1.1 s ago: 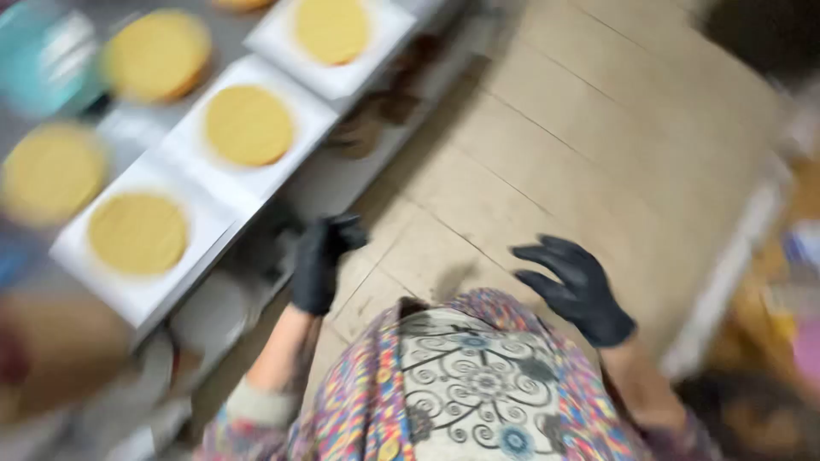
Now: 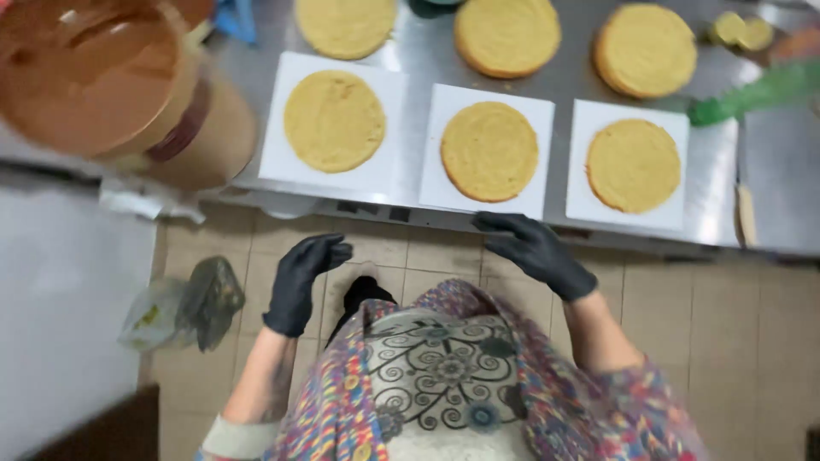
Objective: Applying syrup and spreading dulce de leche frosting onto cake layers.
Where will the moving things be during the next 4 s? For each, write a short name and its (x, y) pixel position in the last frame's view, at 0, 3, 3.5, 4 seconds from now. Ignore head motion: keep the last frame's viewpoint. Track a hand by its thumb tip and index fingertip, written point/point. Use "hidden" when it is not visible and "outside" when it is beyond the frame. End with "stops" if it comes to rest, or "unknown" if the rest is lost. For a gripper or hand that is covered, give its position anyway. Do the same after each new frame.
right hand: (493, 245)/(484, 219) outside unknown

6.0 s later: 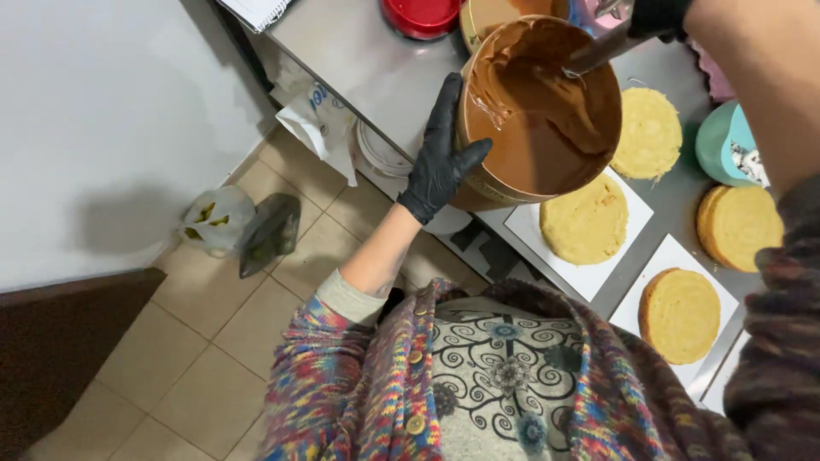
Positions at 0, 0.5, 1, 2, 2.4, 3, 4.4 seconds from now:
long metal icing spatula with wooden handle: hidden hidden hidden (638, 53) (599, 40) (622, 25) (615, 88)

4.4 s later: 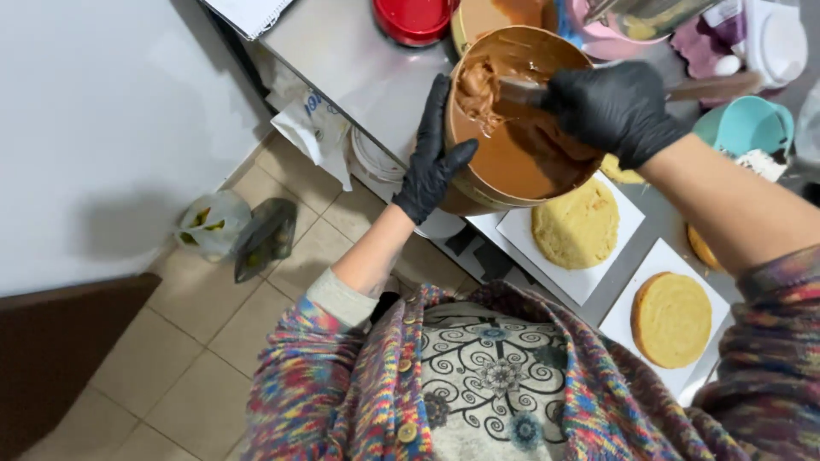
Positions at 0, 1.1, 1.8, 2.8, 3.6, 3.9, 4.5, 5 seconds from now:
long metal icing spatula with wooden handle: (602, 92) (646, 155) (634, 135) (666, 173) (627, 156) (685, 128) (602, 140) (684, 184)
left hand: (474, 144)/(442, 81) (482, 147)/(454, 81) (486, 147)/(458, 83) (489, 176)/(457, 82) (498, 159)/(453, 74) (498, 160)/(458, 76) (499, 148)/(449, 71) (446, 152)/(444, 96)
right hand: (552, 106)/(572, 103) (580, 171)/(586, 160) (577, 162)/(579, 148) (611, 182)/(606, 169) (564, 163)/(571, 147) (663, 128)/(662, 126) (555, 135)/(560, 130) (672, 168)/(662, 185)

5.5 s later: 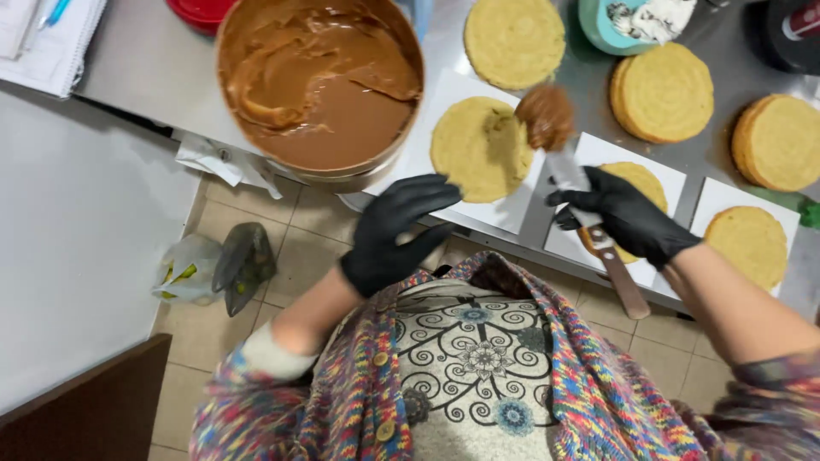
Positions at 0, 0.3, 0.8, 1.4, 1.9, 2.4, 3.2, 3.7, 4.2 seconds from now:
long metal icing spatula with wooden handle: (579, 199) (573, 201) (576, 195) (583, 188) (604, 188) (582, 134) (594, 113) (461, 33) (421, 75)
left hand: (449, 231)/(453, 193) (499, 184)/(543, 149) (497, 160)/(535, 135) (488, 140)/(519, 117) (455, 126)/(483, 100) (449, 131)/(473, 104) (364, 154)/(332, 67) (341, 181)/(226, 85) (337, 183)/(225, 84)
right hand: (562, 192)/(557, 187) (558, 187)/(547, 193) (556, 184)/(545, 185) (562, 175)/(558, 182) (590, 177)/(575, 169) (560, 143)/(540, 120) (595, 114)/(583, 116) (430, 37)/(398, 17) (395, 97)/(360, 59)

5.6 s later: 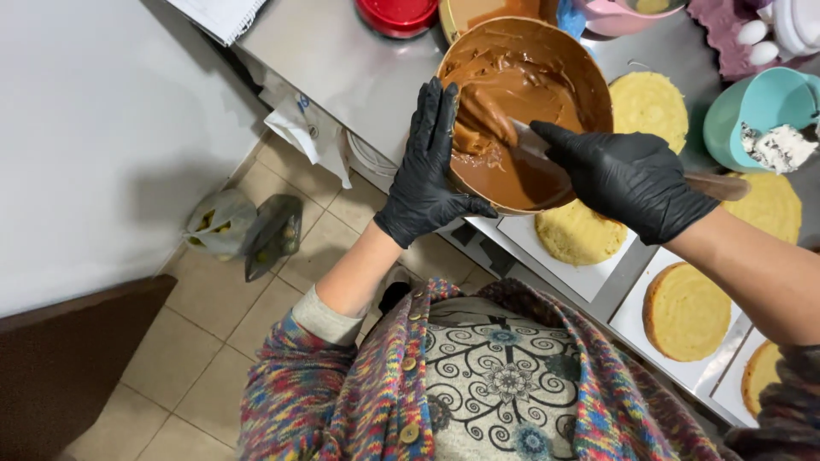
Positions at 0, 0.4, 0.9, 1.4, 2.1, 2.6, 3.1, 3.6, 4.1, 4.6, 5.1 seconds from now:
long metal icing spatula with wooden handle: (589, 160) (683, 199) (673, 307) (644, 322) (668, 311) (665, 288) (641, 292) (663, 282) (681, 264) (650, 287) (660, 327)
left hand: (499, 209)/(448, 89) (500, 217)/(459, 93) (596, 293)/(649, 238) (587, 261)/(633, 250) (541, 248)/(585, 195) (532, 246)/(580, 202) (527, 251)/(561, 179) (527, 262)/(540, 173) (534, 275)/(547, 181) (528, 248)/(542, 183) (518, 223)/(533, 174)
right hand: (577, 167)/(540, 129) (664, 206)/(648, 165) (668, 305)/(654, 289) (637, 308)/(621, 287) (672, 336)/(665, 286) (676, 306)/(642, 263) (646, 312)/(634, 273) (668, 301)/(660, 278) (681, 270)/(680, 247) (656, 287)/(637, 278) (667, 323)/(646, 312)

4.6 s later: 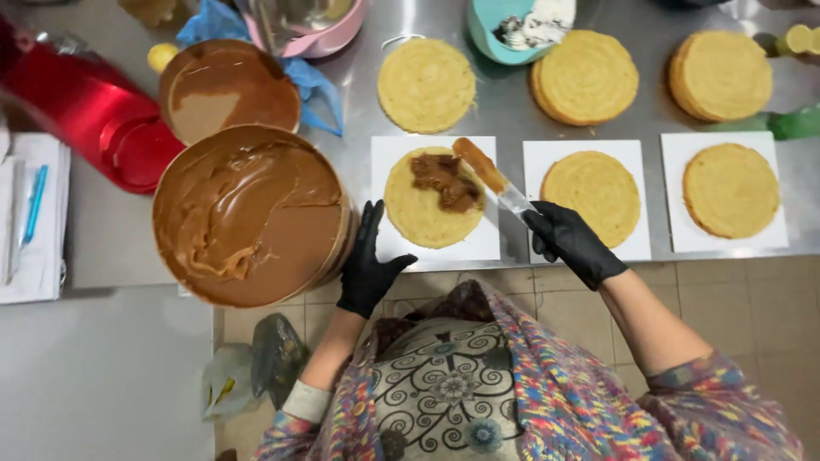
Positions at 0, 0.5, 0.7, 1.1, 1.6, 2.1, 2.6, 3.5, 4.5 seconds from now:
long metal icing spatula with wooden handle: (528, 214) (569, 236) (596, 249) (711, 233) outside outside (664, 203) (593, 226) (590, 215)
green plastic syrup bottle: (797, 123) (797, 123) (797, 123) (797, 123) (816, 119) (792, 117) (427, 163) (415, 153) (374, 151)
left hand: (415, 258)/(379, 205) (390, 246)/(365, 206) (371, 236)/(351, 205) (387, 196)/(381, 166) (770, 213)/(796, 133) outside (487, 178)/(519, 130) (466, 152)/(479, 134) (433, 184)/(390, 132)
right hand: (527, 213)/(518, 212) (565, 232)/(556, 229) (594, 248)/(582, 242) (712, 229)/(699, 236) outside outside (672, 197)/(662, 201) (589, 220)/(581, 222) (589, 211)/(580, 213)

